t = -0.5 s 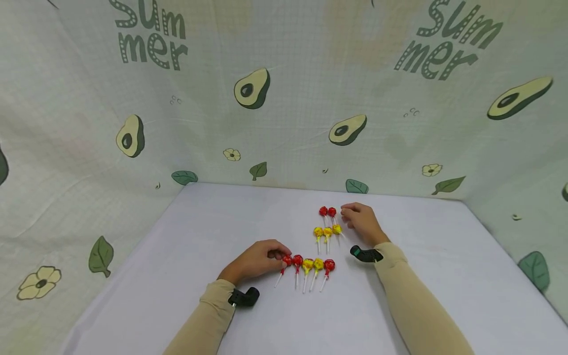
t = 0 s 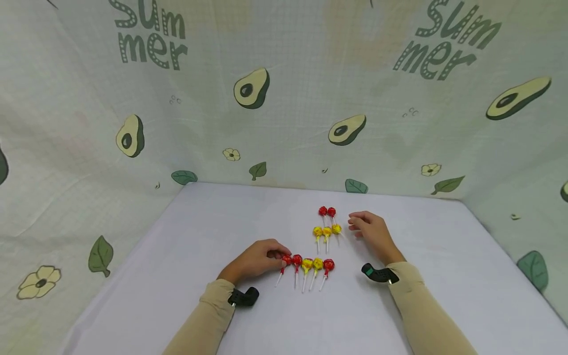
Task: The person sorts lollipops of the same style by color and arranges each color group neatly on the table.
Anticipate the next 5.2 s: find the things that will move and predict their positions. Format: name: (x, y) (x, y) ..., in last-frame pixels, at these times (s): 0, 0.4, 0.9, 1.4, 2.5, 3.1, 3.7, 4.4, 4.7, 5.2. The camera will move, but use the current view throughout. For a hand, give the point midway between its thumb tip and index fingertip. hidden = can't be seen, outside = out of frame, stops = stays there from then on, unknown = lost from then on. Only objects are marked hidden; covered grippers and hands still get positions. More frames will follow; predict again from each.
red lollipop: (284, 264) (284, 264) (284, 263) (285, 262) (295, 236) (297, 229) (302, 222) (309, 216) (312, 215) (314, 215)
left hand: (289, 263) (288, 263) (287, 261) (288, 259) (297, 234) (299, 226) (304, 218) (311, 212) stops
right hand: (355, 218) (356, 229) (353, 246) (343, 258) (335, 269) stops

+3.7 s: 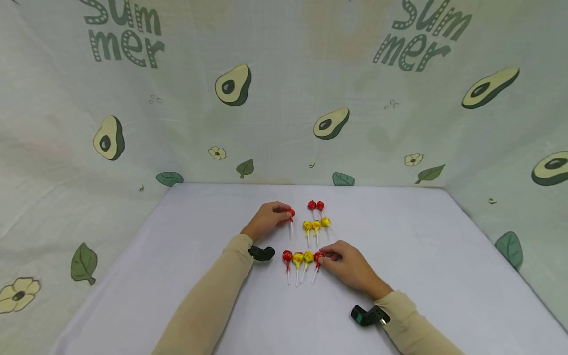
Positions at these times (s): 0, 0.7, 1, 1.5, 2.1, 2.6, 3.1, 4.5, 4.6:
red lollipop: (291, 217) (297, 210) (300, 210) stops
left hand: (293, 213) (300, 207) (302, 207) (304, 207) (304, 206) (305, 205) (305, 206) (295, 222) (294, 226)

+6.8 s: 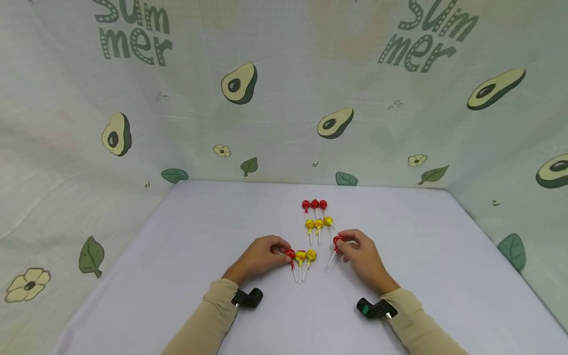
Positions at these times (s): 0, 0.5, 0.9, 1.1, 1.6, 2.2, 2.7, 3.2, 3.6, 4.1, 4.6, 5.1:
red lollipop: (336, 246) (340, 243) (348, 236) (350, 232) (352, 222) (345, 213) (341, 211) (338, 207) (336, 208) stops
right hand: (341, 242) (344, 239) (351, 230) (355, 226) (356, 216) (349, 208) (345, 205) (341, 203) (339, 202) (339, 199) (336, 202) (334, 202)

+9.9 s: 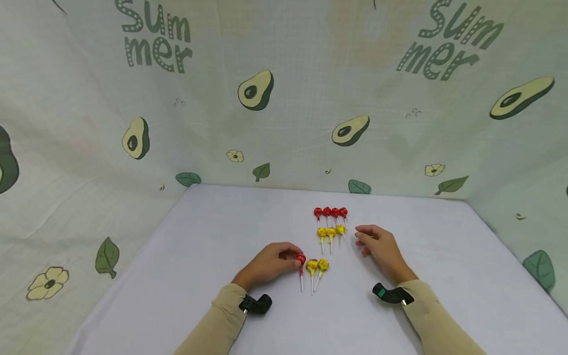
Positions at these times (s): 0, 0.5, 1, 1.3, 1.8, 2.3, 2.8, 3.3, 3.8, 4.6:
red lollipop: (301, 263) (301, 262) (301, 260) (298, 254) (299, 240) (305, 230) (306, 224) (305, 219) (305, 218) (308, 214)
left hand: (304, 263) (303, 261) (303, 259) (301, 252) (301, 238) (307, 227) (307, 222) (306, 217) (306, 215) (308, 212)
right hand: (360, 233) (352, 252) (335, 265) (332, 267) stops

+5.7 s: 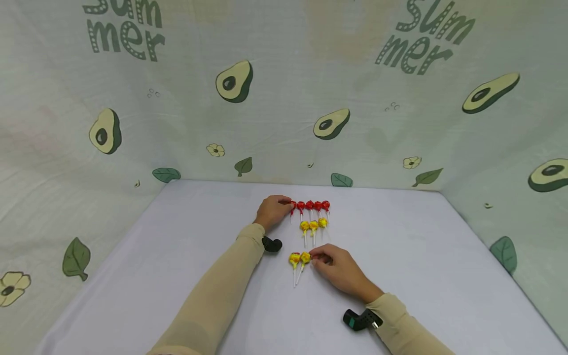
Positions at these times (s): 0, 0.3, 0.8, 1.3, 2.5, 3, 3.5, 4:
left hand: (293, 205) (292, 205) (292, 205) (289, 205) (291, 246) (294, 256) (297, 260) (297, 261)

